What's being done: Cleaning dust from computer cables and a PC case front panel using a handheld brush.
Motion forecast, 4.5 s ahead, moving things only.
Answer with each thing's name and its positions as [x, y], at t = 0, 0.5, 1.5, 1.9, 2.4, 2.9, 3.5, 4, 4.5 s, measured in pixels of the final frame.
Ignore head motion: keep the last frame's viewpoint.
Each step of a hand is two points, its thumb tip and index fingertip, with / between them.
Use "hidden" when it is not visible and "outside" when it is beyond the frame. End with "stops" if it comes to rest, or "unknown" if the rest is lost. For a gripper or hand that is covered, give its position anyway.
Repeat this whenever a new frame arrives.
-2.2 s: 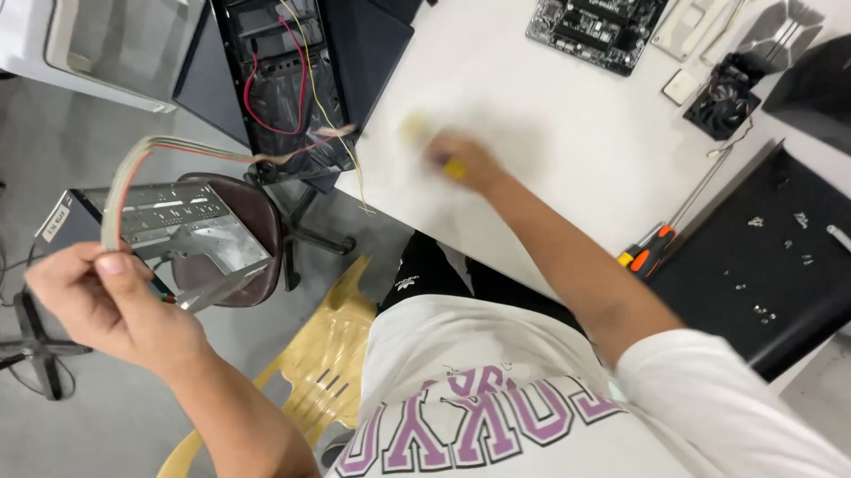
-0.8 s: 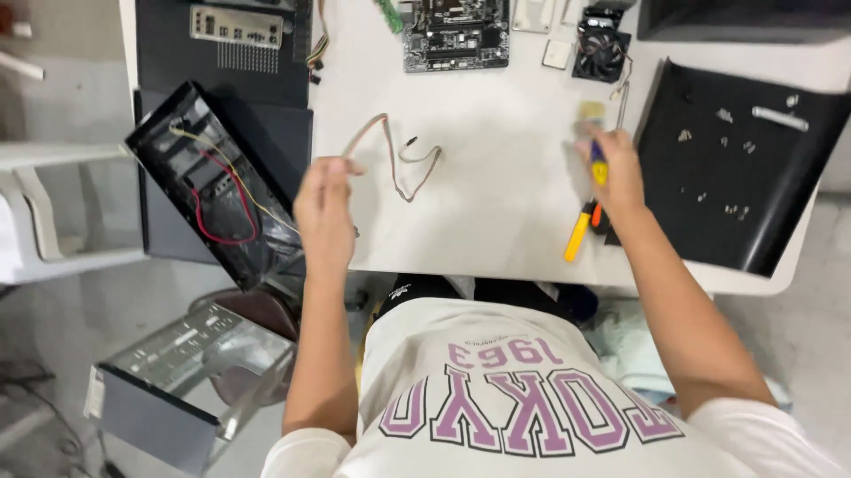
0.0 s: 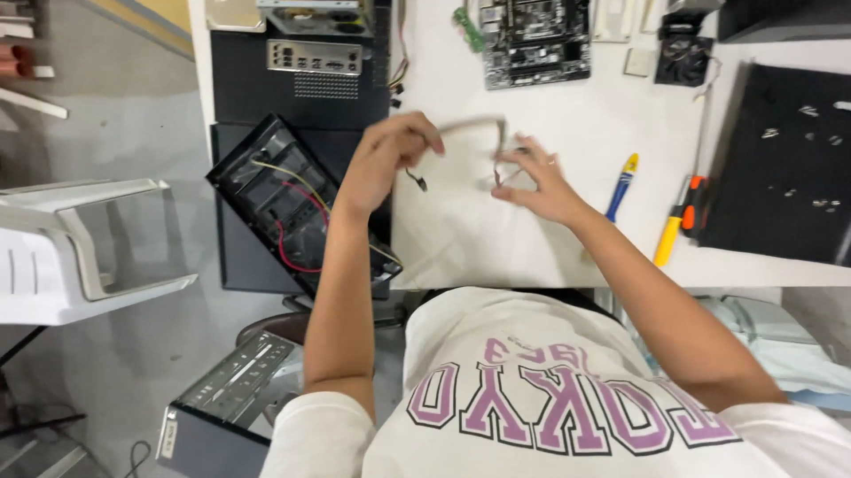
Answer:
grey multicolour ribbon cable: [479, 123] [501, 149] outside [409, 34] stops
blue and yellow paintbrush: [620, 194] [620, 194] [620, 194] [620, 194] [620, 194] [616, 200] [722, 196] outside outside
red SATA cable: [303, 263] [303, 263] [303, 263] [303, 263] [280, 246] [252, 201] [639, 220] [741, 200] [743, 207]
left hand: [420, 141]/[441, 148] [511, 196]/[498, 189] [461, 7]/[428, 5] [406, 106]/[395, 89] [318, 227]/[317, 234] [269, 227]/[269, 218] [644, 243]/[649, 247] [755, 220]/[758, 218] [774, 225]/[771, 233]
right hand: [494, 193]/[497, 157] [492, 188]/[484, 196] [513, 212]/[523, 148] [511, 183]/[510, 149] [585, 176]/[608, 168] [597, 209]/[620, 214] [717, 191]/[703, 175] outside outside

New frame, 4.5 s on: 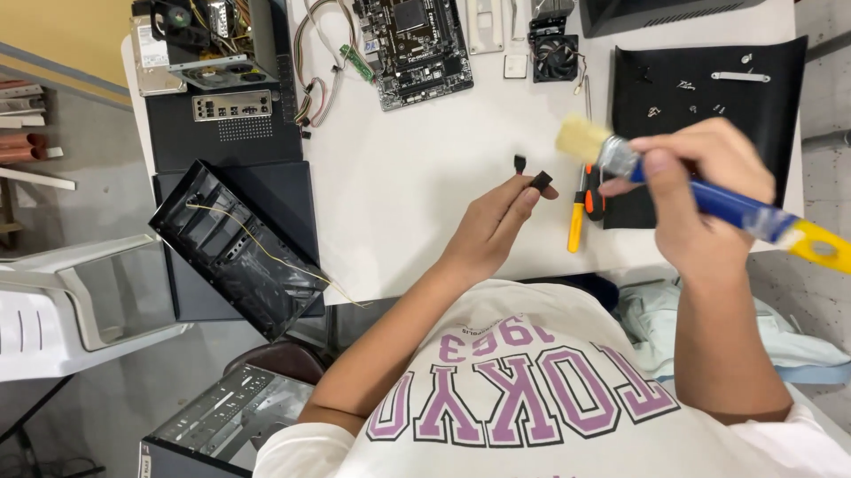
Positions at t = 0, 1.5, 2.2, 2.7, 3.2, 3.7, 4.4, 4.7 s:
blue and yellow paintbrush: [705, 197] [640, 201] [634, 192] [636, 176] [559, 220] [559, 228] [527, 168] [523, 197]
red SATA cable: [531, 179] [465, 159] [529, 326] [506, 300] [458, 234] [436, 189] [472, 173] [462, 159]
left hand: [532, 191]/[552, 199] [483, 197]/[495, 203] [480, 195]/[476, 210] [470, 201]/[445, 223] [421, 145]/[461, 113] [407, 153]/[443, 124] [458, 182]/[460, 171] [420, 221]/[422, 212]
right hand: [657, 147]/[637, 148] [598, 173]/[581, 176] [587, 175]/[565, 186] [611, 154]/[590, 165] [486, 191]/[476, 206] [475, 218]/[469, 236] [496, 186]/[482, 180] [494, 191]/[488, 187]

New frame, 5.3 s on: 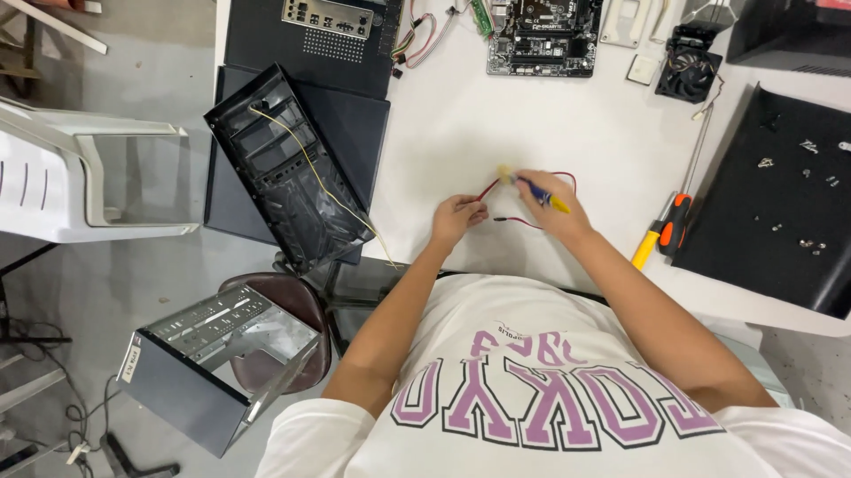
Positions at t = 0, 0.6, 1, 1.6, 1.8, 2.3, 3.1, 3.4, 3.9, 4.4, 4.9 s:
blue and yellow paintbrush: [536, 191] [536, 183] [562, 177] [577, 175] [553, 184] [611, 154] [574, 156] [580, 175] [514, 220] [565, 190] [632, 166]
red SATA cable: [558, 177] [556, 143] [524, 189] [538, 161] [561, 140] [558, 148] [510, 152] [513, 178] [519, 184] stops
left hand: [479, 204]/[479, 199] [477, 190]/[487, 192] [484, 199]/[485, 198] [483, 195]/[481, 194] [481, 195]/[479, 194] [473, 197]/[474, 196] [463, 160]/[506, 184] [477, 185]/[475, 195] [477, 202]/[479, 214] [485, 200]/[482, 214] [486, 200]/[481, 213]
right hand: [518, 185]/[513, 175] [518, 177]/[515, 165] [545, 166]/[544, 164] [560, 168]/[559, 166] [541, 182]/[540, 176] [601, 144]/[602, 134] [545, 147]/[557, 140] [553, 179]/[551, 163] [497, 216]/[495, 201] [548, 188]/[552, 167] [617, 157]/[613, 145]

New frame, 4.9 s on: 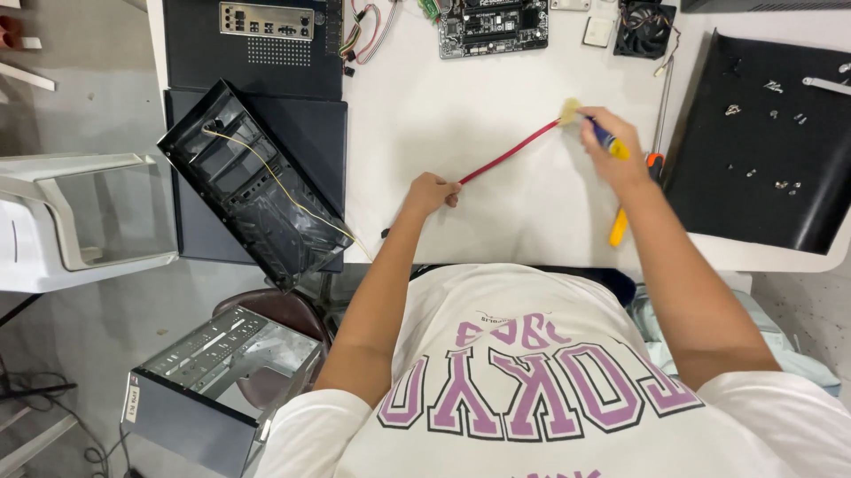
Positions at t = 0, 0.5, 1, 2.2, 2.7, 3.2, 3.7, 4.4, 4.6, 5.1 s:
blue and yellow paintbrush: [597, 131] [557, 151] [572, 159] [592, 137] [621, 128] [584, 129] [571, 136] [552, 202] [514, 195] [648, 171]
red SATA cable: [492, 162] [483, 163] [478, 171] [481, 158] [479, 159] [461, 138] [461, 138] [455, 132] [440, 133] [453, 128]
left hand: [458, 186]/[456, 200] [456, 182]/[459, 197] [464, 173]/[464, 183] [460, 177]/[451, 184] [446, 176]/[437, 184] [587, 144]/[574, 121] [561, 131]/[567, 141] [425, 88]/[405, 94] [421, 81]/[415, 82] [475, 139]/[496, 162]
right hand: [582, 124]/[576, 112] [544, 152]/[539, 139] [560, 142]/[559, 136] [585, 122]/[585, 115] [611, 116]/[614, 107] [580, 143]/[562, 97] [564, 127]/[556, 114] [525, 194]/[525, 190] [505, 193]/[499, 191] [605, 165]/[602, 137]

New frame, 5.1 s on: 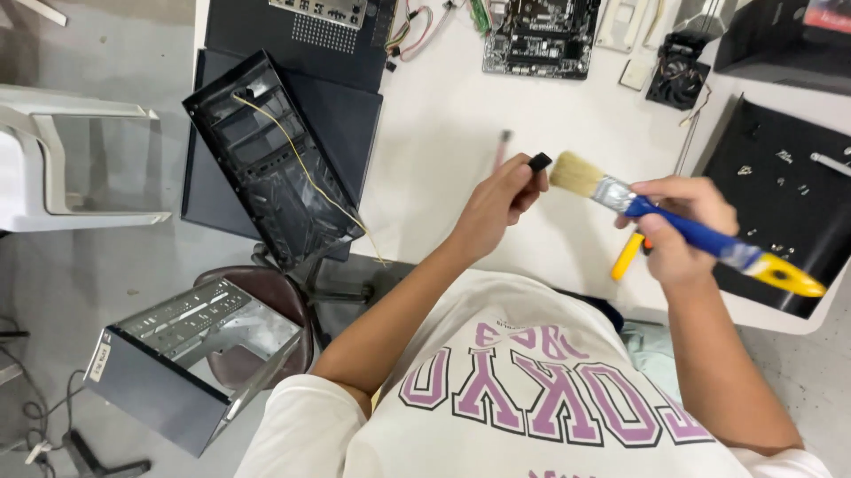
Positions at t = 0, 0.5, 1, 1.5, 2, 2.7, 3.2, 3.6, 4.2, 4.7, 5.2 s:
blue and yellow paintbrush: [685, 226] [723, 237] [787, 212] [842, 207] [845, 213] [847, 224] [795, 241] [701, 223] [582, 162] [556, 136] [561, 163]
red SATA cable: [505, 153] [454, 221] [478, 187] [535, 192] [561, 191] [545, 193] [538, 195] [584, 183] [517, 220] [462, 26] outside
left hand: [526, 167]/[540, 192] [542, 218]/[555, 231] [549, 231]/[585, 221] [614, 235]/[627, 232] [646, 235]/[655, 234] [629, 236]/[648, 233] [623, 215]/[627, 223] [604, 197]/[616, 216] [480, 134]/[487, 135] [476, 16]/outside [440, 37]/[478, 22]
right hand: [646, 213]/[644, 186] [675, 205]/[666, 204] [723, 195]/[707, 192] [773, 197]/[749, 190] [792, 210]/[765, 204] [791, 224]/[766, 217] [740, 244]/[718, 228] [663, 220]/[647, 223] [543, 153]/[545, 135] [530, 137]/[529, 125] [539, 164]/[536, 155]

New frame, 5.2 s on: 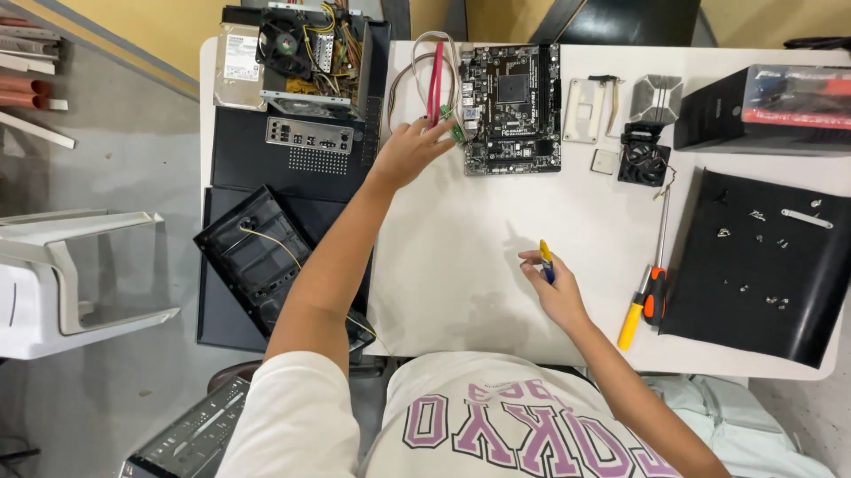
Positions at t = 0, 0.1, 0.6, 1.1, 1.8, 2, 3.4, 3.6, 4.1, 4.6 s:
blue and yellow paintbrush: [547, 263] [547, 266] [508, 290] [457, 329] [345, 373] [325, 288] [552, 354] [554, 343] [557, 336] [630, 252]
red SATA cable: [437, 82] [444, 78] [444, 100] stops
black PC case front panel: [263, 263] [263, 263] [263, 263] [286, 281] [241, 330] [229, 351] [532, 299] [535, 293] [527, 288] [520, 283]
thin yellow wire: [282, 248] [282, 248] [282, 248] [282, 248] [289, 293] [291, 242] [567, 302] stops
dark grey PC case side panel: [233, 308] [233, 308] [233, 308] [233, 308] [233, 308] [233, 308] [233, 308] [233, 308] [311, 303] [298, 291]
left hand: [418, 155]/[451, 141] [423, 154]/[448, 140] [327, 312]/[320, 299] [265, 321]/[230, 331] [288, 331]/[309, 314] [353, 397]/[363, 400] [484, 309]/[471, 289] [406, 305]/[405, 292] [376, 312]/[381, 298] [484, 270]/[455, 248]
right hand: [527, 266]/[522, 257] [525, 270]/[521, 260] [490, 297]/[482, 292] [446, 344]/[449, 340] [328, 384]/[332, 384] [299, 286]/[293, 284] [541, 365]/[564, 370] [545, 359]/[568, 368] [552, 345]/[568, 355] [623, 239]/[603, 240]

